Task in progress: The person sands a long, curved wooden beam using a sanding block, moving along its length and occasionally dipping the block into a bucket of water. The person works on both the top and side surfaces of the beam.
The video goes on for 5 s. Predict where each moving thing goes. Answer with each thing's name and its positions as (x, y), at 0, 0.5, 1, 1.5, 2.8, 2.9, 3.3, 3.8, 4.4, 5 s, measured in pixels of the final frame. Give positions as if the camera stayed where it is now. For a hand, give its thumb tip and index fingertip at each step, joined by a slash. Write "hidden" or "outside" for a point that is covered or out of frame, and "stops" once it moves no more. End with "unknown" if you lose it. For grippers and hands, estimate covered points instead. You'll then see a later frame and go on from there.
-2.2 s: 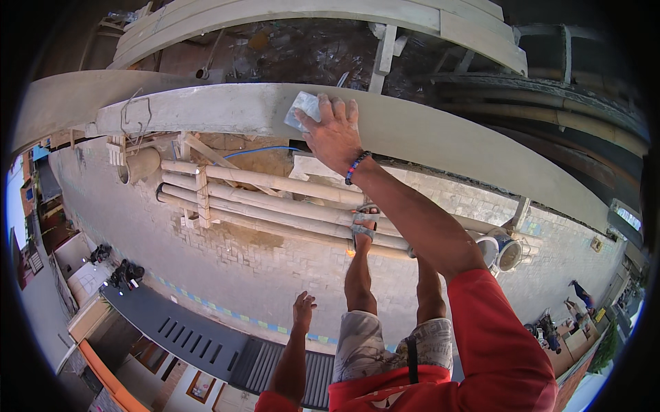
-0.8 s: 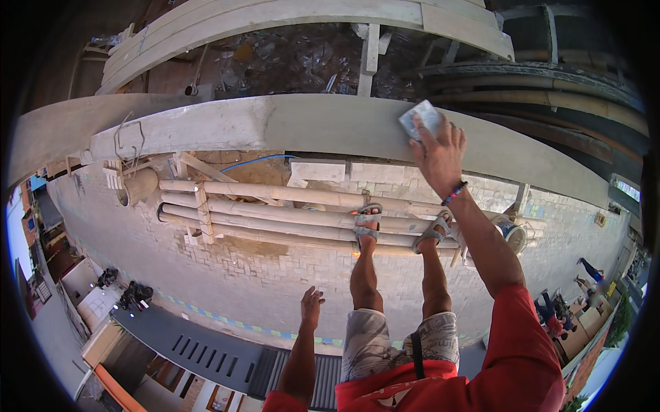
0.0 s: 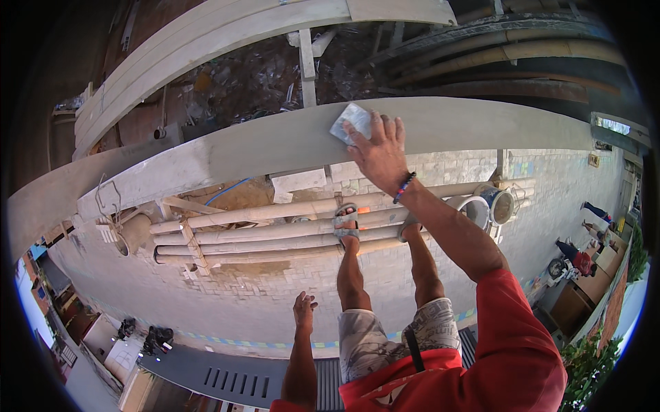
gray rectangular sanding block: (352, 125) (497, 122) (386, 123) (527, 135) (519, 126) (543, 134) (551, 131) (530, 120) (549, 130) (540, 132)
left hand: (307, 295)/(304, 291) (309, 288)/(305, 283) (322, 281)/(315, 275) (322, 276)/(316, 271) (339, 266)/(330, 260) (341, 269)/(332, 262) (341, 271)/(332, 264) (361, 262)/(352, 256) (374, 265)/(363, 259) (367, 270)/(355, 264)
right hand: (354, 150)/(348, 125) (488, 135)/(496, 116) (392, 145)/(386, 122) (528, 138)/(535, 128) (520, 133)/(528, 120) (532, 135)/(539, 124) (539, 133)/(546, 124) (531, 130)/(537, 118) (538, 133)/(545, 123) (529, 134)/(537, 122)

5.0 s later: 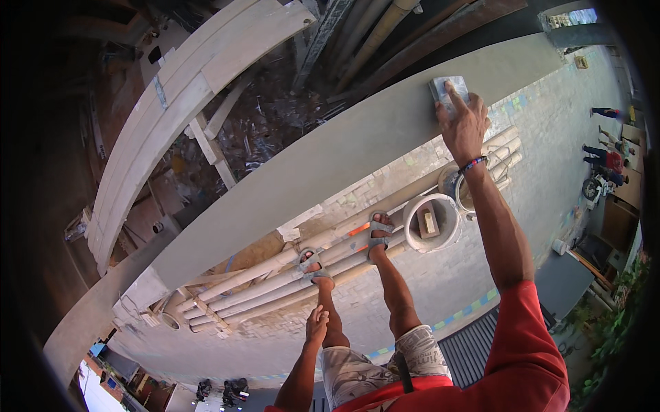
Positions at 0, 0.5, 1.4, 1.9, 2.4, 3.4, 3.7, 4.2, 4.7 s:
gray rectangular sanding block: (449, 94) (446, 78) (443, 95) (500, 80) (474, 71) (487, 61) (507, 65) (332, 166) (343, 141)
left hand: (325, 312)/(319, 306) (320, 312)/(316, 307) (363, 282)/(356, 270) (405, 184)/(378, 143) (419, 162)/(397, 123) (438, 143)/(416, 103) (450, 139)/(427, 100) (372, 281)/(354, 256) (300, 322)/(285, 313)
right hand: (432, 107)/(438, 84) (445, 92)/(450, 72) (455, 101)/(455, 78) (485, 92)/(488, 74) (466, 90)/(468, 69) (484, 73)/(485, 56) (501, 72)/(504, 59) (350, 178)/(335, 156) (337, 156)/(339, 132)

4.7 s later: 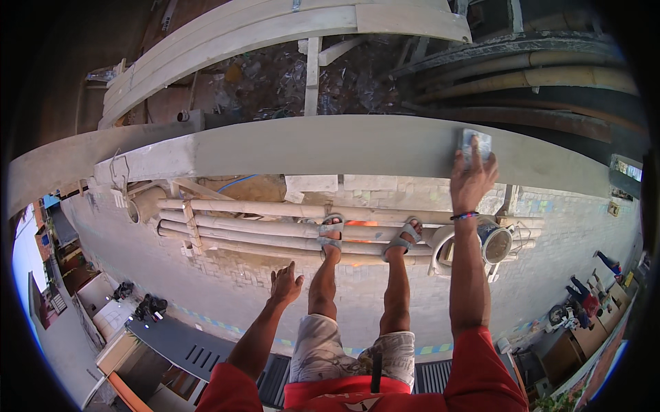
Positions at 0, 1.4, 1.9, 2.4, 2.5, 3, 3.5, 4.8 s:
gray rectangular sanding block: (474, 147) (478, 163) (220, 172) (242, 111) (261, 83) (241, 98) (282, 90) (208, 126)
left hand: (304, 278)/(291, 262) (302, 270)/(294, 260) (279, 288)/(274, 283) (288, 294)/(285, 289) (289, 292)/(287, 288) (296, 304)/(294, 301) (295, 300)/(294, 295) (301, 297)/(300, 293)
right hand: (462, 154)/(476, 139) (467, 169)/(482, 151) (229, 190)/(216, 171) (244, 120)/(243, 101) (258, 84)/(260, 71) (237, 95)/(236, 92) (270, 86)/(276, 83) (218, 137)/(203, 122)

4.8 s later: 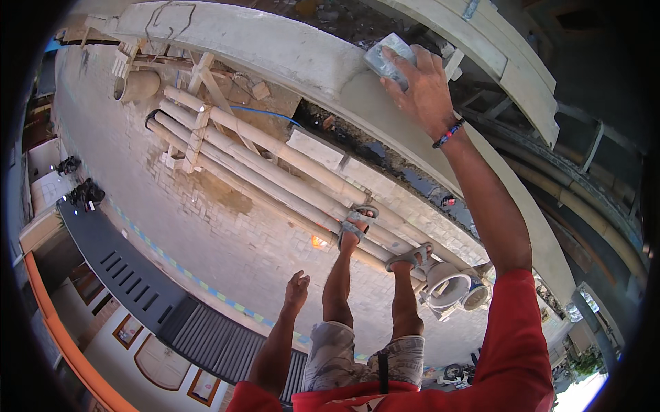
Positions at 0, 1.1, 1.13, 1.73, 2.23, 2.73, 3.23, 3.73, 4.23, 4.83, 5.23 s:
gray rectangular sanding block: (391, 60) (461, 147) (463, 147) (368, 96) (386, 96) (415, 213) (366, 172) (349, 106) (349, 98) (399, 203) (407, 219)
left hand: (307, 278)/(302, 271) (312, 274)/(307, 268) (312, 275)/(306, 269) (319, 276)/(314, 270) (315, 270)/(310, 265) (351, 241)/(345, 212) (360, 191)/(337, 151) (364, 109)/(305, 93) (363, 102)/(308, 94) (386, 226)/(404, 187) (390, 221)/(422, 208)
right hand: (390, 81)/(389, 52) (448, 161)/(452, 135) (451, 162)/(456, 136) (373, 118)/(362, 91) (392, 114)/(384, 87) (442, 208)/(410, 198) (395, 170)/(369, 175) (393, 173)/(382, 169) (390, 186)/(384, 178) (423, 193)/(393, 186) (425, 215)/(393, 205)

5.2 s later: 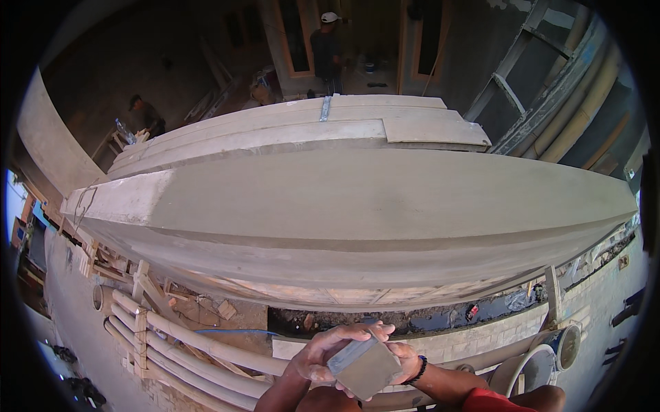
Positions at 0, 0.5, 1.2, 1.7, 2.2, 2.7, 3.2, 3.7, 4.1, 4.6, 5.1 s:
gray rectangular sanding block: (364, 365) (541, 185) (430, 185) (541, 147) (566, 188) (545, 167) (547, 181) (516, 273) (485, 266) (522, 165) (512, 176)
left hand: (319, 380)/(366, 334) (330, 337)/(348, 294) (322, 337)/(336, 310) (319, 339)/(332, 307) (305, 345)/(314, 313) (337, 362)/(339, 305) (337, 373)/(336, 322) (368, 370)/(369, 316) (358, 379)/(357, 327) (378, 378)/(380, 330) (366, 378)/(367, 331)
right hand: (397, 341)/(342, 358) (592, 209)/(549, 154) (447, 223)/(430, 175) (551, 162)/(541, 126) (568, 199)/(565, 174) (553, 184)/(545, 151) (551, 196)/(546, 168) (512, 286)/(531, 281) (485, 278)/(481, 273) (531, 182)/(514, 144) (518, 198)/(507, 164)

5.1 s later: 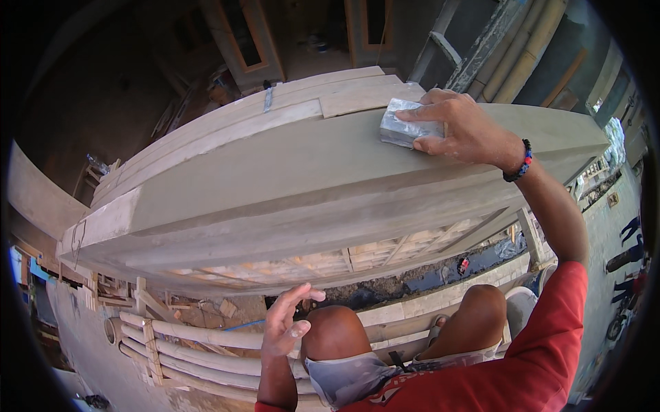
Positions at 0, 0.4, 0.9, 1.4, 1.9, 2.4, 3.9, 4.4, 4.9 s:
gray rectangular sanding block: (411, 125) (487, 126) (524, 99) (503, 106) (486, 118) (505, 84) (517, 122) (483, 157) (461, 125)
left hand: (310, 326)/(305, 285) (313, 322)/(309, 280) (324, 322)/(321, 277) (283, 269)/(264, 248) unknown
right hand: (422, 144)/(405, 115) (493, 145)/(483, 112) (543, 89)/(519, 91) (510, 108)/(504, 89) (487, 127)/(488, 108) (512, 94)/(509, 73) (531, 149)/(519, 111) (502, 183)/(479, 150) (474, 156)/(460, 112)

